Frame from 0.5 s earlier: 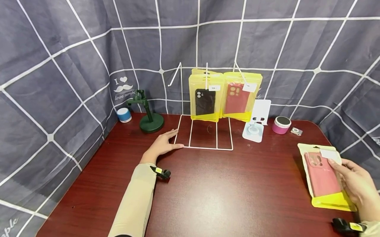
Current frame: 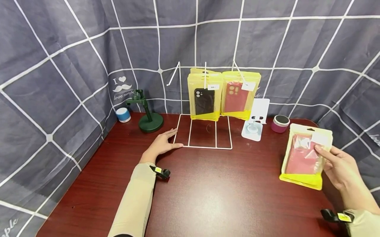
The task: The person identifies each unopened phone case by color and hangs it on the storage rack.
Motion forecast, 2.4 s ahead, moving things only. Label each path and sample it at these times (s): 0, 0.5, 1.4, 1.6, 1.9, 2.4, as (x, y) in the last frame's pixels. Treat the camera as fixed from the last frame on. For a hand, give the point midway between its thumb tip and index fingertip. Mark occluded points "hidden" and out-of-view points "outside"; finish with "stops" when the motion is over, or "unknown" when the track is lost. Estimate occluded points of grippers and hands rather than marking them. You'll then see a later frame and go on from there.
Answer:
pink phone case in yellow packaging: (305, 158) (280, 133) (247, 109) (245, 109) (241, 104) hidden

